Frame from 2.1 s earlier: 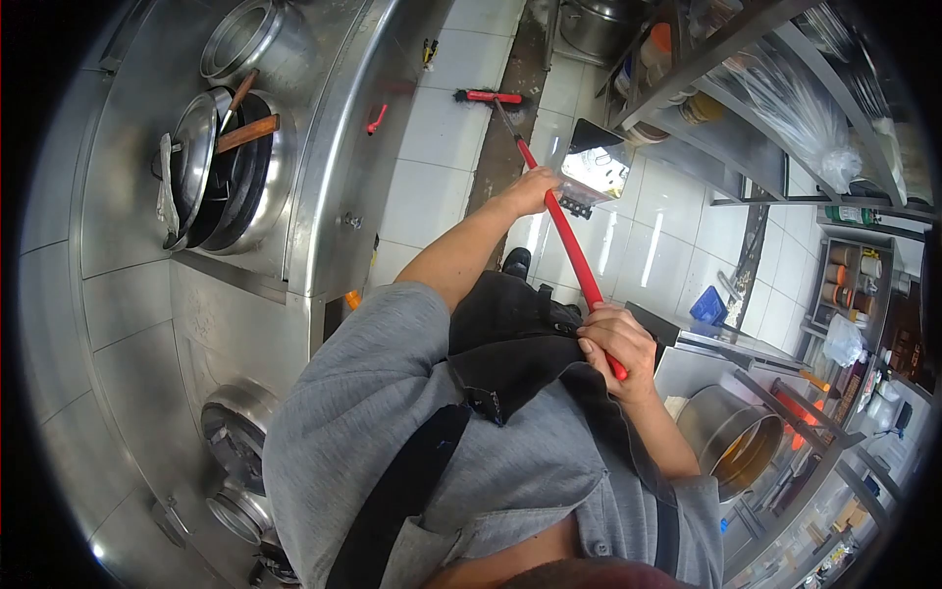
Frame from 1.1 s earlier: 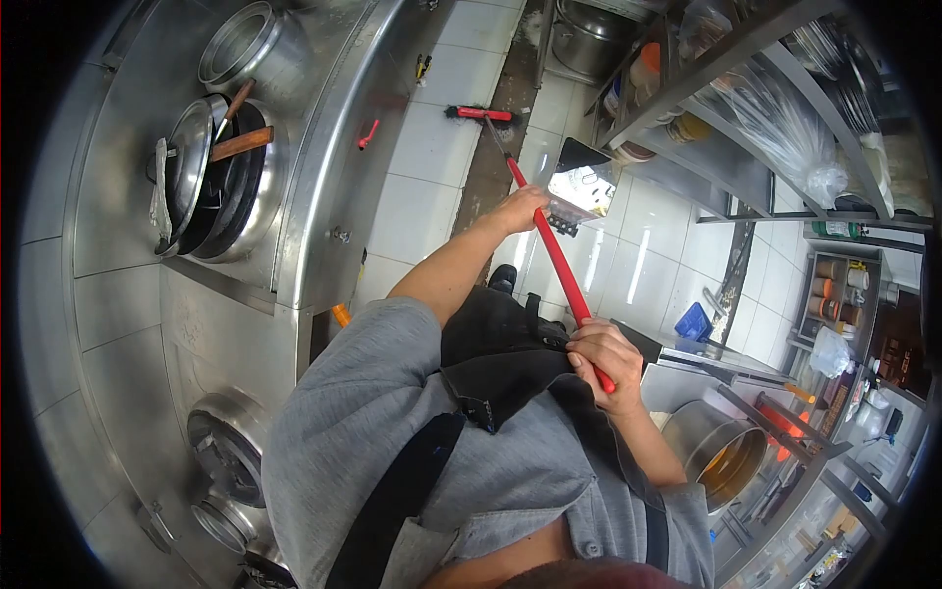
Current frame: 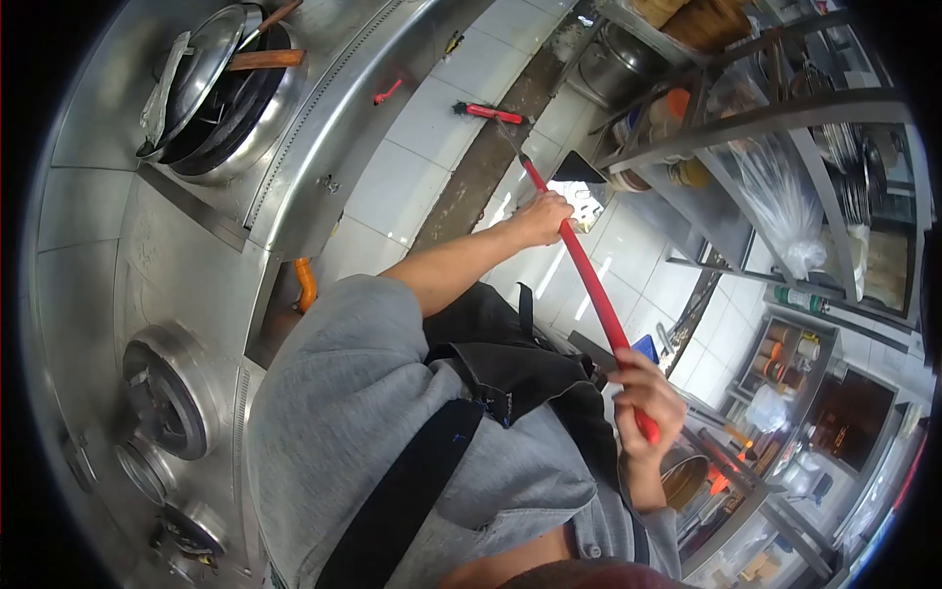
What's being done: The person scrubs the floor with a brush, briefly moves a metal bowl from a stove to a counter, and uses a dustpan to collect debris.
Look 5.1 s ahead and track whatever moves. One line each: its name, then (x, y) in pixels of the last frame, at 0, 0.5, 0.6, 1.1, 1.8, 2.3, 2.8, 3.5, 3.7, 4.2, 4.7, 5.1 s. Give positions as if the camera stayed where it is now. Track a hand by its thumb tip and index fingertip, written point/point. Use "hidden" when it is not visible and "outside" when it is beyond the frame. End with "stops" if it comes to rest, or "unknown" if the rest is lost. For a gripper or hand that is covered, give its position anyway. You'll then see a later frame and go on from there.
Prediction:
red long-handled floor brush: (562, 225) (553, 226) (559, 240) (560, 238) (557, 234) (573, 249) (556, 235) (560, 215) (572, 236) (594, 199) (423, 249) (410, 212)
left hand: (573, 225)/(559, 223) (559, 219)/(549, 218) (565, 230)/(554, 228) (564, 229)/(556, 226) (560, 220)/(548, 218) (575, 234)/(564, 232) (561, 225)/(548, 225) (564, 204)/(556, 203) (576, 225)/(567, 223) (621, 199)/(601, 197) (459, 247)/(450, 246) (437, 203)/(426, 216)
right hand: (622, 397)/(620, 393) (600, 378)/(598, 374) (612, 405)/(613, 401) (618, 385)/(617, 379) (601, 379)/(602, 376) (630, 429)/(629, 428) (607, 388)/(606, 386) (603, 361)/(603, 357) (631, 410)/(630, 404) (767, 435)/(766, 424) (692, 116)/(684, 142) (595, 84)/(582, 127)

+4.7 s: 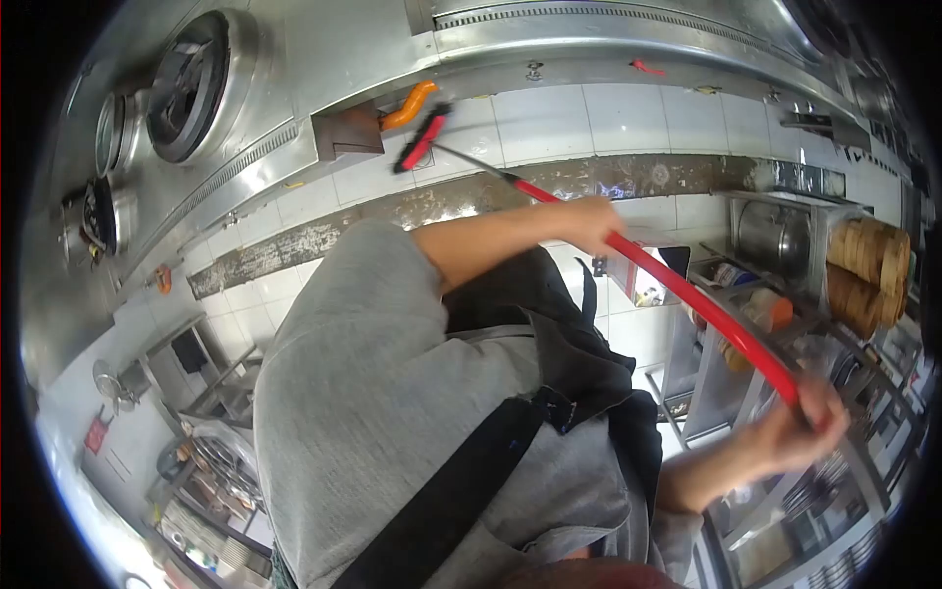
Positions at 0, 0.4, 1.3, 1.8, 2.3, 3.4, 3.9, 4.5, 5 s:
red long-handled floor brush: (612, 240) (645, 212) (726, 269) (364, 381) (246, 424) (157, 413) (142, 380) (107, 358) (118, 343)
left hand: (609, 252)/(602, 242) (624, 201)/(605, 198) (731, 247)/(715, 232) (384, 315)/(379, 318) (271, 344)/(273, 348) (176, 367)/(179, 370) (164, 350)/(166, 352) (124, 332)/(125, 333) (134, 323)/(135, 326)
right hand: (836, 415)/(821, 419) (847, 372)/(815, 364) unknown

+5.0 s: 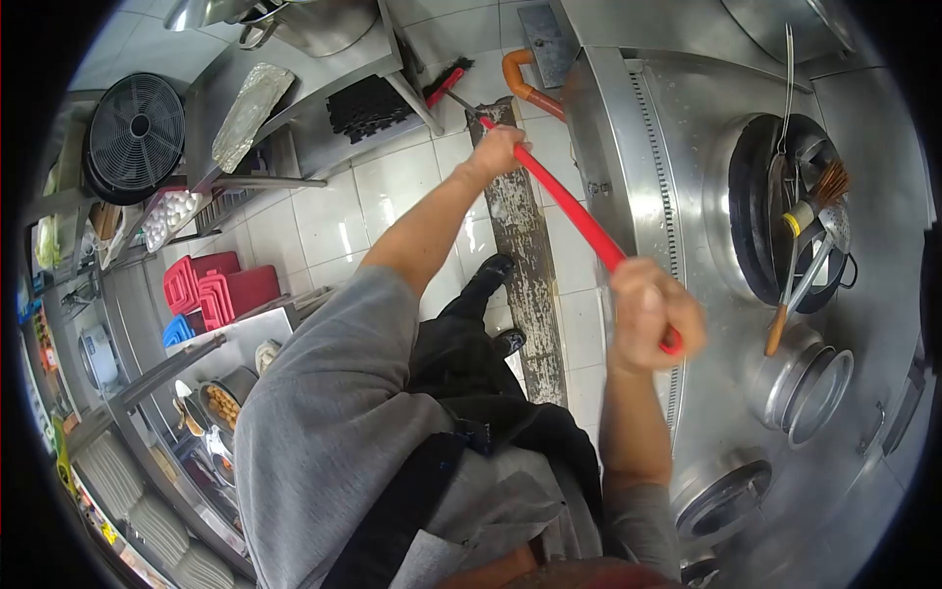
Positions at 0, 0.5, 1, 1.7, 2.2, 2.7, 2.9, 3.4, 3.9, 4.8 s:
red long-handled floor brush: (525, 158) (556, 192) (563, 291) (556, 506) (587, 518) (543, 571) (528, 586) stops
left hand: (528, 153)/(520, 150) (572, 192)/(569, 187) (576, 277)/(563, 263) (574, 445)/(572, 435) (575, 455)/(583, 444) (531, 515)/(536, 509) (513, 548)/(517, 540) (508, 547)/(510, 538) (517, 557)/(518, 550) (527, 546)/(530, 545)
right hand: (648, 293)/(649, 321) (703, 490)/(682, 488) (645, 531)/(628, 535) outside outside outside outside outside outside outside

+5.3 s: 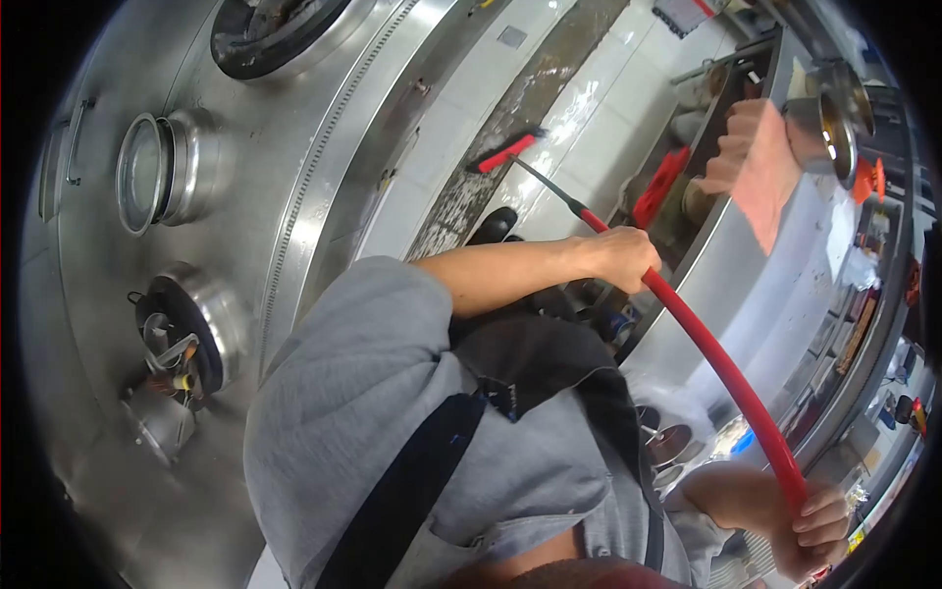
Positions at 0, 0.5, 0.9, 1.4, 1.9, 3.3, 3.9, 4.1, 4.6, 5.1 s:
red long-handled floor brush: (648, 274) (630, 233) (633, 286) (587, 344) (531, 405) (374, 495) (358, 496) (334, 448) (302, 476) (286, 473)
left hand: (650, 281)/(633, 271) (628, 239)/(622, 231) (634, 284)/(636, 277) (592, 354)/(594, 346) (532, 415)/(537, 410) (378, 516)/(381, 517) (364, 521)/(364, 522) (347, 503)/(346, 504) (294, 504)/(295, 506) (368, 429)/(371, 428)
right hand: (819, 551)/(804, 544) (762, 504)/(747, 502) (749, 494)/(721, 488) (611, 574)/(599, 575) outside outside outside outside (312, 464)/(310, 454) (431, 351)/(443, 343)

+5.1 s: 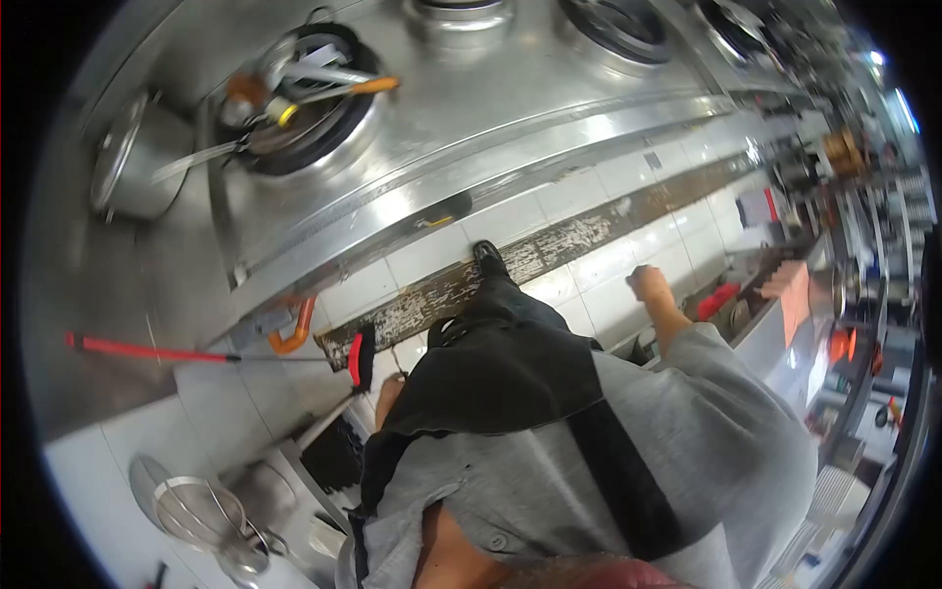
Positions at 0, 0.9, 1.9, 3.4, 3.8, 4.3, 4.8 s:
wide steel bowl: (459, 4) (459, 4) outside (409, 395) (402, 419) (361, 398) (348, 248)
left hand: (394, 366)/(396, 368) outside outside (442, 409)/(442, 408) (429, 410)/(431, 406) (408, 427)/(415, 414) (371, 357)/(366, 350)
right hand: (627, 277)/(633, 279) outside outside (376, 404)/(375, 401) (383, 469)/(381, 463) (331, 396)/(330, 392) (360, 154)/(356, 153)

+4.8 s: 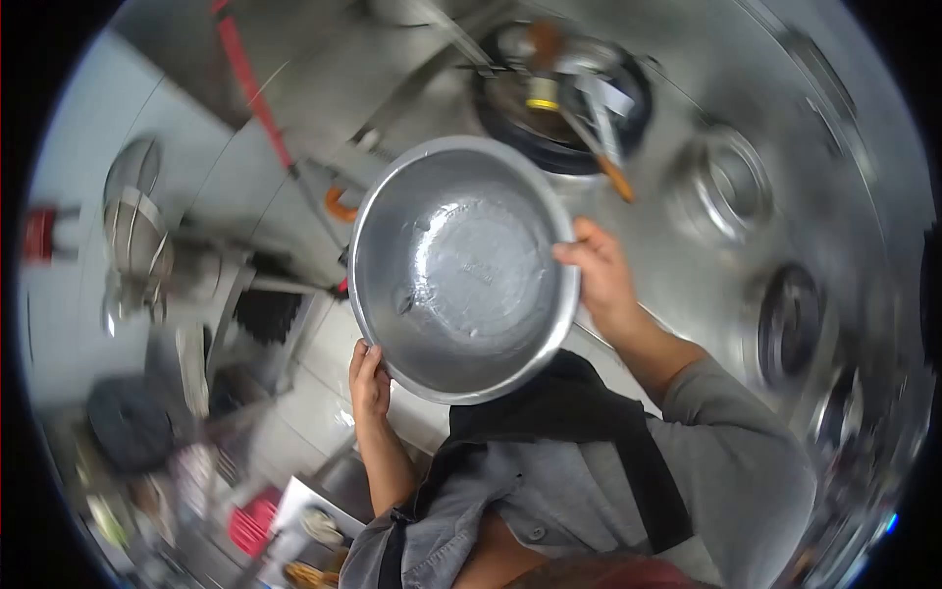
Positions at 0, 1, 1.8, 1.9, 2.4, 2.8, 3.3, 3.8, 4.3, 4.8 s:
red long-handled floor brush: (289, 162) (289, 162) (289, 162) (289, 162) (301, 175) (307, 163) (310, 187) (509, 353) (490, 382) (542, 520)
wide steel bowl: (464, 269) (764, 181) stops
steel swivel faucet: (823, 127) (799, 93) (822, 132) (824, 135) (838, 163) stops
left hand: (378, 346)/(381, 333) (796, 105)/(788, 81) (818, 167)/(824, 156) (798, 172)/(806, 162) (280, 176)/(276, 173) (291, 119)/(288, 123) (321, 173)/(321, 175) (486, 374)/(478, 369) (503, 387)/(497, 378) (546, 531)/(548, 520)
right hand: (564, 254)/(562, 248) (775, 233)/(768, 239) (708, 305)/(703, 317) (677, 304)/(675, 317) (505, 321)/(519, 340) (527, 408)/(541, 421) (517, 413)/(529, 429) (645, 516)/(667, 522) (563, 551)/(558, 553) outside

